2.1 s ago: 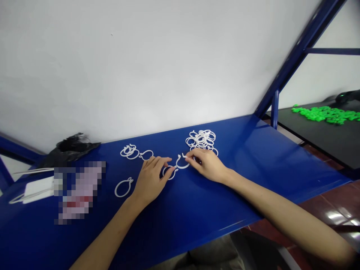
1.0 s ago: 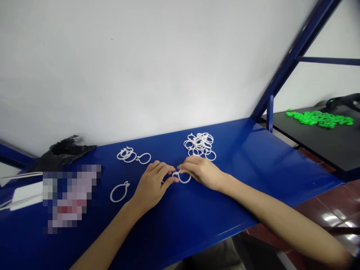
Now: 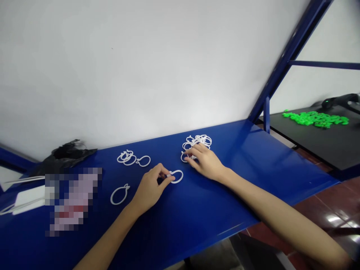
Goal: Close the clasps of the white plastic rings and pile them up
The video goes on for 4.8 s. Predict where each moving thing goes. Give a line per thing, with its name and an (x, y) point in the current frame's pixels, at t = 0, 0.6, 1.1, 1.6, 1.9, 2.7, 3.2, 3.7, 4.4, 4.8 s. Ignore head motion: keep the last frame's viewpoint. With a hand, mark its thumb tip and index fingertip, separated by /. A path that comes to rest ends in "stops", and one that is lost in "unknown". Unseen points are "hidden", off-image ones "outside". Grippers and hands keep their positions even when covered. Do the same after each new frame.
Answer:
white plastic ring: (176, 176) (180, 183) (178, 184) (196, 146) hidden hidden hidden hidden hidden hidden
white plastic ring: (144, 160) (144, 160) (144, 160) (148, 163) (164, 161) (180, 181) (177, 181) (178, 191) (201, 143) (201, 142)
white plastic ring: (130, 160) (130, 160) (130, 160) (130, 160) (130, 160) (130, 160) (130, 160) (130, 160) (133, 161) (156, 167)
white plastic ring: (127, 156) (127, 156) (127, 156) (127, 156) (127, 156) (127, 156) (127, 156) (127, 156) (128, 157) (152, 161)
white plastic ring: (123, 158) (123, 158) (123, 158) (123, 158) (123, 158) (123, 158) (123, 158) (123, 158) (124, 159) (148, 163)
left hand: (172, 175)/(168, 177) (175, 177)/(171, 181) (174, 177)/(172, 179) (151, 166)/(149, 167) (164, 168)/(164, 170) (174, 176)/(173, 179) (172, 175)/(167, 178) (170, 180)/(173, 185) (140, 166)/(135, 166) (159, 172)/(159, 174)
right hand: (185, 159)/(185, 156) (177, 178)/(179, 181) (178, 180)/(177, 181) (191, 145)/(190, 145) (189, 149)/(187, 149) (178, 176)/(171, 173) (179, 176)/(173, 171) (180, 185)/(175, 185) (201, 150)/(199, 151) (201, 150)/(198, 148)

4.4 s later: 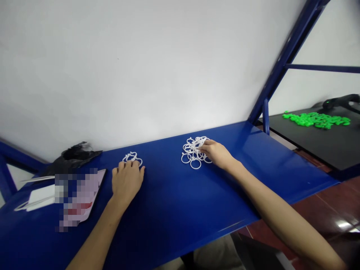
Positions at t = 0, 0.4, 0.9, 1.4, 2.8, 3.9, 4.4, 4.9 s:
white plastic ring: (136, 162) (158, 168) (170, 167) (174, 171) (180, 187) (213, 147) stops
white plastic ring: (132, 157) (154, 162) hidden hidden (160, 171) stops
white plastic ring: (128, 160) (150, 163) hidden hidden hidden (154, 174) (156, 171) (158, 166)
left hand: (143, 167)/(138, 166) (161, 172)/(160, 174) (171, 175)/(172, 176) (176, 180)/(177, 180) (170, 177)/(175, 182) (153, 170)/(157, 166) (155, 166)/(155, 167) (156, 164)/(154, 167)
right hand: (201, 151)/(200, 152) (201, 151)/(198, 150) (179, 169)/(177, 163) (179, 174)/(175, 170) (178, 183)/(178, 184) (213, 144)/(212, 144) (212, 142)/(214, 143) (210, 136)/(211, 132)

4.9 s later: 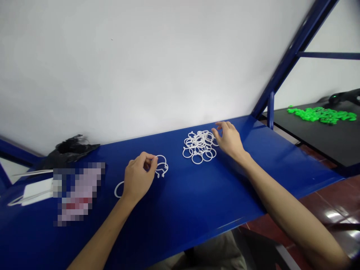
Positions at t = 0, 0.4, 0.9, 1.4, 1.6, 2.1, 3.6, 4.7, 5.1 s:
white plastic ring: (161, 169) (176, 179) (184, 180) (178, 171) (179, 180) (181, 187) (216, 141) (219, 149) (216, 146)
white plastic ring: (160, 161) (163, 167) (163, 167) (163, 167) (163, 167) (163, 167) (162, 172) (169, 172) (170, 173)
left hand: (157, 158)/(155, 161) (172, 168)/(169, 177) (176, 173)/(177, 172) (174, 168)/(170, 166) (176, 170)/(174, 170) (177, 174)/(174, 178) (161, 166)/(163, 167) (165, 167)/(162, 171) (166, 168)/(162, 172)
right hand: (212, 131)/(214, 126) (179, 178)/(171, 174) (179, 175)/(176, 173) (181, 169)/(175, 166) (180, 172)/(175, 174) (180, 179)/(176, 180) (215, 138)/(213, 140) (221, 148)/(222, 149) (217, 146)/(219, 150)

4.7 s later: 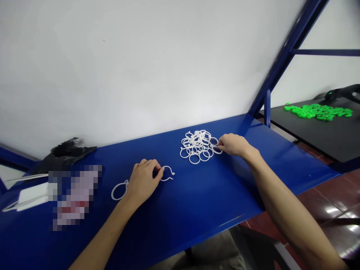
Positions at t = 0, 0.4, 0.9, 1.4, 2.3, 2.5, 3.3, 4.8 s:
white plastic ring: (166, 173) (167, 174) (166, 174) (170, 176) (181, 186) (182, 186) (213, 140) hidden
white plastic ring: (119, 191) (119, 191) (119, 191) (119, 191) (119, 191) (119, 191) (120, 191) (173, 173)
left hand: (162, 168)/(159, 172) (163, 168)/(160, 173) (161, 169)/(167, 164) (168, 170)/(164, 174) (176, 175)/(173, 179) (177, 177)/(174, 182) (123, 180)/(129, 171) (169, 167)/(165, 173)
right hand: (218, 147)/(220, 148) (214, 146)/(217, 149) (214, 142)/(220, 147) (210, 134)/(213, 138) (180, 180)/(177, 183) (179, 182)/(178, 182) (210, 138)/(211, 139) (175, 181)/(171, 173)

